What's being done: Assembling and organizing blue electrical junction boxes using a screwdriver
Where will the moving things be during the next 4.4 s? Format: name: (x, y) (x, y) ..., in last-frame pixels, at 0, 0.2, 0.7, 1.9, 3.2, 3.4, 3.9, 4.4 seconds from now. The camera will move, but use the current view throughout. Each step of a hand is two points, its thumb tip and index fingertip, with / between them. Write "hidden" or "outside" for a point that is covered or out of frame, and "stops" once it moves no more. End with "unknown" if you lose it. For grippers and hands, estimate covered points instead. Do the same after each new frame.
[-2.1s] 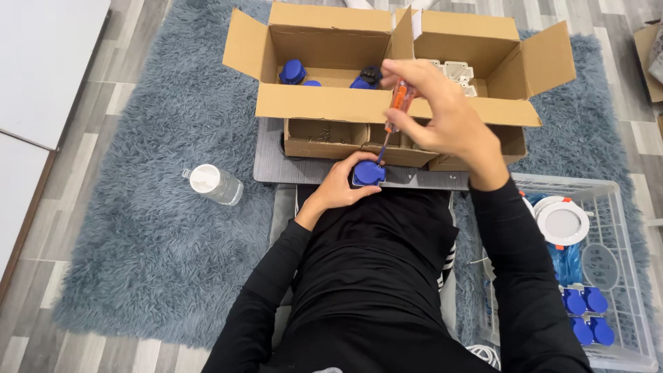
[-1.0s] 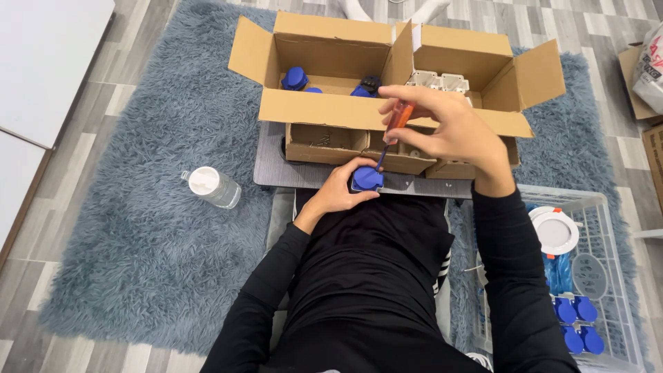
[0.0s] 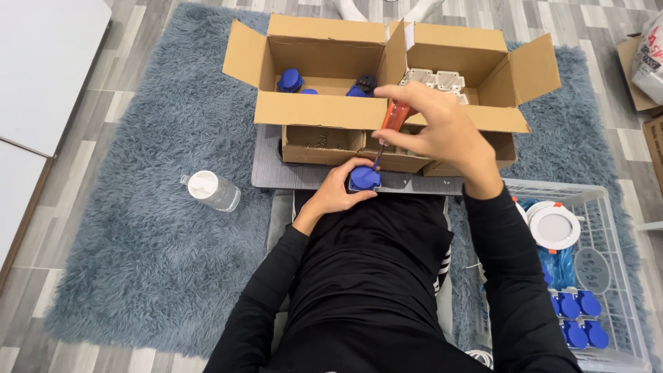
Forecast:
orange-handled screwdriver: (391, 124) (394, 125) (394, 125) (395, 134) (395, 133) (397, 132) stops
right hand: (376, 131)/(375, 88) (368, 130)/(377, 84) (385, 133)/(382, 93) (406, 134)/(375, 97) (393, 139)/(382, 102) (395, 142)/(387, 105) (412, 142)/(387, 96) (379, 130)/(393, 95)

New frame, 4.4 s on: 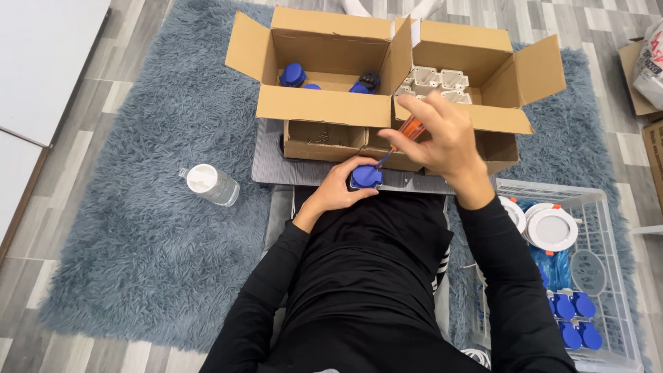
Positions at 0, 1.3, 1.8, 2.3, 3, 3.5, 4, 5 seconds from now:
orange-handled screwdriver: (404, 135) (375, 128) (375, 123) (381, 125) (434, 99) (442, 91) (458, 112) (441, 132)
junction box with blue lid: (366, 177) (365, 181) (366, 176) (364, 174) (370, 158) stops
small metal screw: hidden hidden hidden hidden (349, 112) (359, 102) (369, 99) (348, 135)
left hand: (377, 196)/(378, 164) (379, 190)/(365, 166) (377, 192)/(361, 162) (379, 192)/(364, 158) (356, 128)/(354, 108) (352, 115)/(358, 106) (358, 108)/(363, 101) (340, 150)/(333, 143)
right hand: (381, 131)/(396, 95) (371, 134)/(388, 116) (371, 127)/(388, 111) (379, 126)/(394, 110) (442, 96)/(465, 77) (452, 88)/(471, 73) (477, 113)/(495, 98) (461, 135)/(486, 123)

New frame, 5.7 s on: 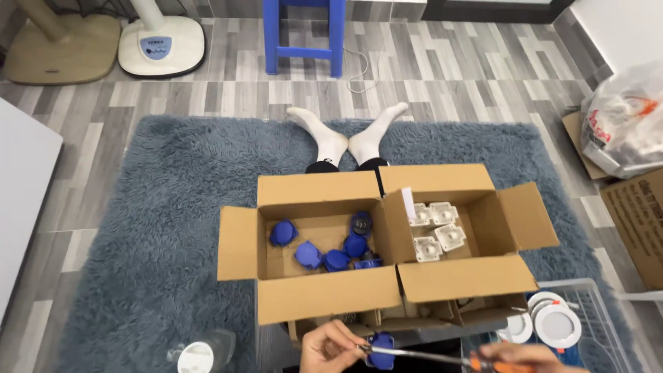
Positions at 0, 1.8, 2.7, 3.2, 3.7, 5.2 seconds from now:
orange-handled screwdriver: (482, 364) (463, 333) (448, 317) (438, 301) outside outside
small metal screw: (364, 347) outside hidden hidden hidden outside
left hand: (360, 352)/(349, 350) outside unknown
right hand: (522, 367)/(510, 365) (479, 337)/(486, 308) (446, 316)/(443, 281) (432, 313)/(430, 281) outside/(446, 339) (465, 370)/(506, 365)

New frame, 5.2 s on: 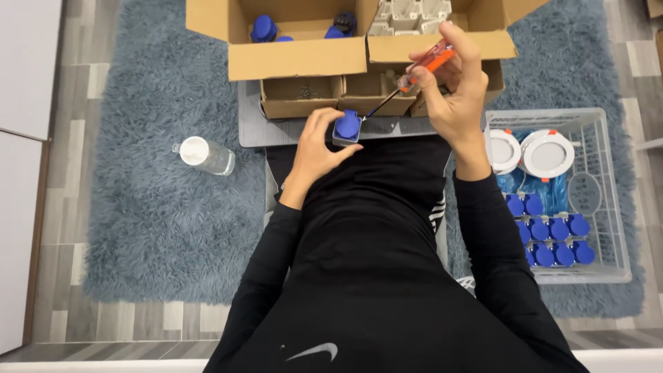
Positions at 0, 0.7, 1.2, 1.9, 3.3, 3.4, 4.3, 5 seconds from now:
orange-handled screwdriver: (414, 77) (386, 96) (370, 89) (372, 93) (369, 92) (366, 94) (367, 89) (371, 88)
small metal screw: (363, 119) (356, 147) hidden hidden hidden hidden hidden hidden
left hand: (358, 147)/(342, 116) (360, 156)/(345, 131) (359, 153)/(343, 128) stops
right hand: (412, 69)/(443, 25) (377, 90)/(392, 44) (376, 85)/(369, 33) (381, 90)/(354, 40) (381, 91)/(349, 39) (374, 95)/(344, 46) (360, 90)/(355, 41) (352, 89)/(349, 40)

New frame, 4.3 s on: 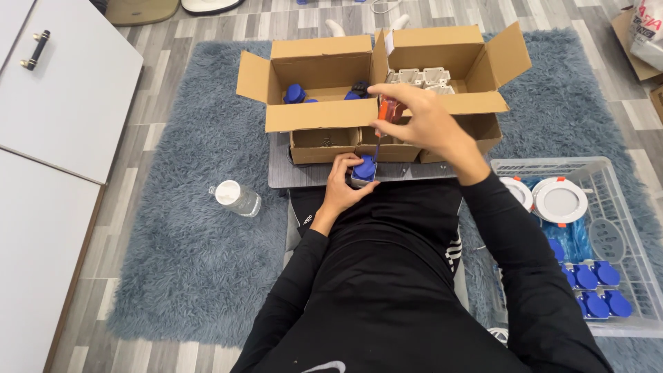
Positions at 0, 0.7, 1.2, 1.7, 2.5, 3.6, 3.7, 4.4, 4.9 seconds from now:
orange-handled screwdriver: (381, 122) (384, 122) (381, 123) (379, 125) (385, 105) (399, 108) (399, 108) (403, 109) (406, 109)
left hand: (377, 182)/(362, 162) (378, 182)/(362, 161) (377, 182)/(361, 161) (377, 182)/(361, 160) (377, 181)/(362, 161) (337, 143)/(329, 125) (335, 142)/(332, 128) (326, 133)/(328, 128) (332, 133)/(331, 129)
right hand: (375, 124)/(371, 87) (369, 124)/(367, 86) (381, 126)/(365, 92) (380, 128)/(365, 90) (390, 102)/(412, 74) (410, 103)/(431, 85) (411, 102)/(432, 85) (418, 102)/(439, 84) (423, 101)/(447, 82)

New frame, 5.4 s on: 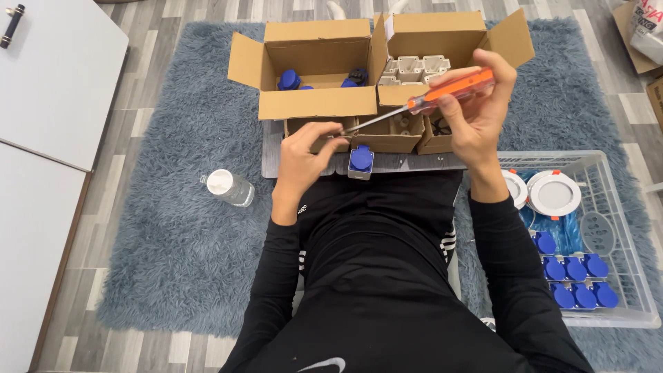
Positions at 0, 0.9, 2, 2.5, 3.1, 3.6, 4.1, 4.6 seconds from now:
orange-handled screwdriver: (423, 102) (339, 120) (327, 105) (332, 111) (340, 111) (339, 112) (331, 115) (328, 117)
small metal screw: (344, 133) hidden (352, 146) (354, 151) stops
left hand: (344, 142)/(340, 127) (354, 126)/(334, 83) (335, 110)/(313, 72) (340, 118)/(319, 79) (346, 119)/(331, 79) (344, 120)/(330, 82) (335, 121)/(316, 86) (333, 124)/(313, 90)
right hand: (439, 94)/(477, 56) (377, 127)/(381, 104) (360, 166)/(362, 150) (352, 172)/(365, 147) stops

